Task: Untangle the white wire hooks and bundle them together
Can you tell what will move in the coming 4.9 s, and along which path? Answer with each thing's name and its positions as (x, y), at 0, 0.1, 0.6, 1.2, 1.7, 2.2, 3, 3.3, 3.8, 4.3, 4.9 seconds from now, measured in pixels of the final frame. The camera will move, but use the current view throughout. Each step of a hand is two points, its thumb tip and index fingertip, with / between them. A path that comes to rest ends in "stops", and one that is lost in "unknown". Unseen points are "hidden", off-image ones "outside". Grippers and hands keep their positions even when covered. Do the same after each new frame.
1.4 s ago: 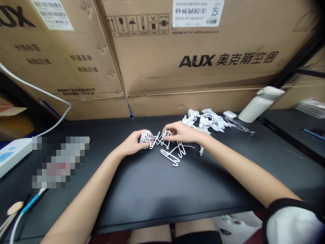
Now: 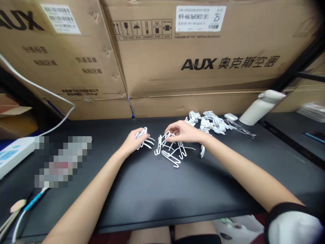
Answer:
bundle of white wire hooks: (144, 138) (144, 138) (140, 137) (137, 137) (141, 138) (142, 138) (146, 139) (147, 139) (148, 139) (144, 142) (147, 148)
white wire hook: (160, 144) (161, 146) (161, 145) (155, 142) (158, 134) (155, 138) (156, 136) (157, 136) (158, 142) (162, 139) (162, 142)
left hand: (149, 135)/(146, 138) (149, 134)/(145, 138) (143, 129)/(146, 125) (140, 125)/(138, 128) (149, 131)/(144, 138) (150, 132)/(146, 138) (151, 129)/(147, 136) (153, 131)/(149, 136) (156, 135)/(153, 138) (150, 126)/(147, 135) (157, 132)/(156, 138)
right hand: (168, 141)/(166, 137) (169, 140)/(166, 137) (166, 138)/(165, 137) (165, 133)/(163, 130) (166, 129)/(166, 126) (165, 132)/(164, 129) (163, 136)/(162, 135) (166, 137)/(164, 136) (163, 142)/(159, 142) (167, 132)/(166, 133) (166, 134)/(164, 134)

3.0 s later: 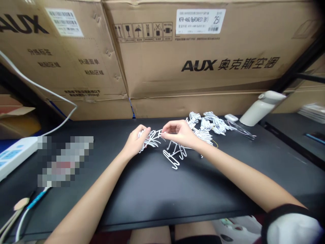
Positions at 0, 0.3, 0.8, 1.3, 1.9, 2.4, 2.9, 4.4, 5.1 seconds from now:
bundle of white wire hooks: (146, 139) (147, 139) (148, 139) (144, 142) (147, 148) (146, 146) (148, 148) stops
white wire hook: (156, 136) (157, 136) (158, 142) (162, 139) (162, 142) (165, 146) (159, 150) (157, 155) (158, 155)
left hand: (151, 129)/(148, 136) (153, 131)/(149, 136) (156, 135)/(153, 139) (150, 126)/(148, 135) (158, 132)/(156, 138) (154, 128)/(152, 136) (160, 133)/(157, 140) (159, 136)/(158, 142) (160, 137)/(159, 143)
right hand: (163, 136)/(163, 135) (166, 137)/(164, 137) (163, 142)/(159, 142) (168, 133)/(167, 133) (166, 134)/(164, 135) (166, 136)/(166, 138) (161, 140)/(161, 141) (160, 147)/(160, 148) (159, 149)/(160, 151)

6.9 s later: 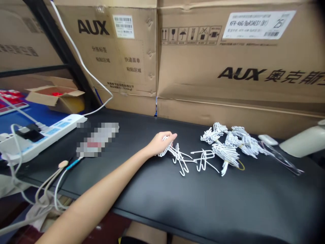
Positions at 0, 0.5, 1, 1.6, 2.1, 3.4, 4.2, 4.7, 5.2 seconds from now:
bundle of white wire hooks: (166, 146) (164, 144) (161, 138) (161, 139) (162, 139) (168, 141) (167, 146) (168, 146) (178, 139)
white wire hook: (176, 153) (178, 153) (178, 152) (177, 151) (179, 137) (172, 141) hidden hidden hidden
left hand: (177, 134)/(172, 145) (174, 131)/(170, 142) (165, 121)/(165, 131) (167, 125)/(165, 131) (166, 125)/(165, 130) (173, 127)/(173, 130) (182, 133)/(177, 137) (183, 135)/(179, 137) (181, 136)/(183, 139)

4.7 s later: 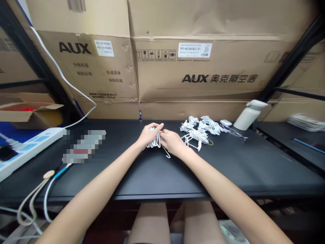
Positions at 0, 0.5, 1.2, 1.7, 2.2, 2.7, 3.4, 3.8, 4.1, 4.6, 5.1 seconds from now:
bundle of white wire hooks: (154, 138) (161, 130) (160, 135) (158, 134) (158, 133) (159, 133) (161, 134) stops
left hand: (164, 125)/(162, 129) (163, 126)/(165, 129) (163, 129)/(165, 130) (161, 128)/(162, 126) (162, 128)/(163, 127) (163, 132)/(164, 126) (164, 141)/(165, 129) stops
right hand: (158, 139)/(158, 137) (165, 132)/(166, 137) (164, 134)/(161, 133) (163, 134)/(161, 129) (163, 130)/(163, 129) (164, 132)/(165, 130) (166, 139)/(167, 136) (164, 139)/(164, 130) (163, 135)/(164, 131) stops

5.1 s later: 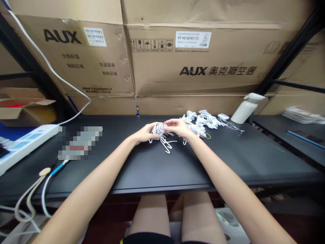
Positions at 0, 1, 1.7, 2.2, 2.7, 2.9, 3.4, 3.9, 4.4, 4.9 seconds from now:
bundle of white wire hooks: (158, 131) (158, 135) (156, 133) (148, 127) (155, 129) (156, 129) (157, 132) (160, 134) (154, 131) (154, 130)
white wire hook: (167, 144) (167, 144) (167, 144) (169, 147) (174, 129) (171, 131) (163, 131) hidden hidden hidden
white wire hook: hidden hidden hidden hidden hidden hidden hidden hidden (187, 138) (181, 145)
left hand: (162, 137)/(165, 126) (164, 133)/(165, 123) (162, 127)/(161, 123) (146, 118)/(148, 120) (160, 122)/(159, 120) (161, 121)/(159, 120) (163, 124)/(163, 123) (166, 126)/(165, 124) (157, 122)/(157, 120) (158, 122)/(157, 120)
right hand: (163, 129)/(163, 125) (162, 129)/(162, 127) (164, 124)/(167, 125) (164, 144)/(166, 145) (174, 119)/(177, 123) (168, 121)/(173, 126) (162, 124)/(163, 129) (167, 120)/(166, 126) (191, 135)/(192, 137) (186, 150)/(186, 150)

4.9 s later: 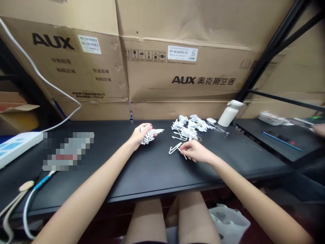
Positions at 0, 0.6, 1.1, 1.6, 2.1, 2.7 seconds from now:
bundle of white wire hooks: (150, 135) (152, 135) (154, 137) (150, 135) (151, 134) (161, 138)
white wire hook: (176, 148) (175, 134) (162, 138) hidden hidden hidden
left hand: (153, 127)/(152, 125) (159, 129)/(157, 126) (160, 131)/(161, 129) (155, 126)/(153, 124) (155, 126)/(153, 122) (167, 138)/(167, 130)
right hand: (181, 153)/(180, 153) (179, 135)/(178, 137) (165, 137)/(163, 139) (178, 131)/(179, 132) (179, 132)/(177, 133) (178, 136)/(177, 136)

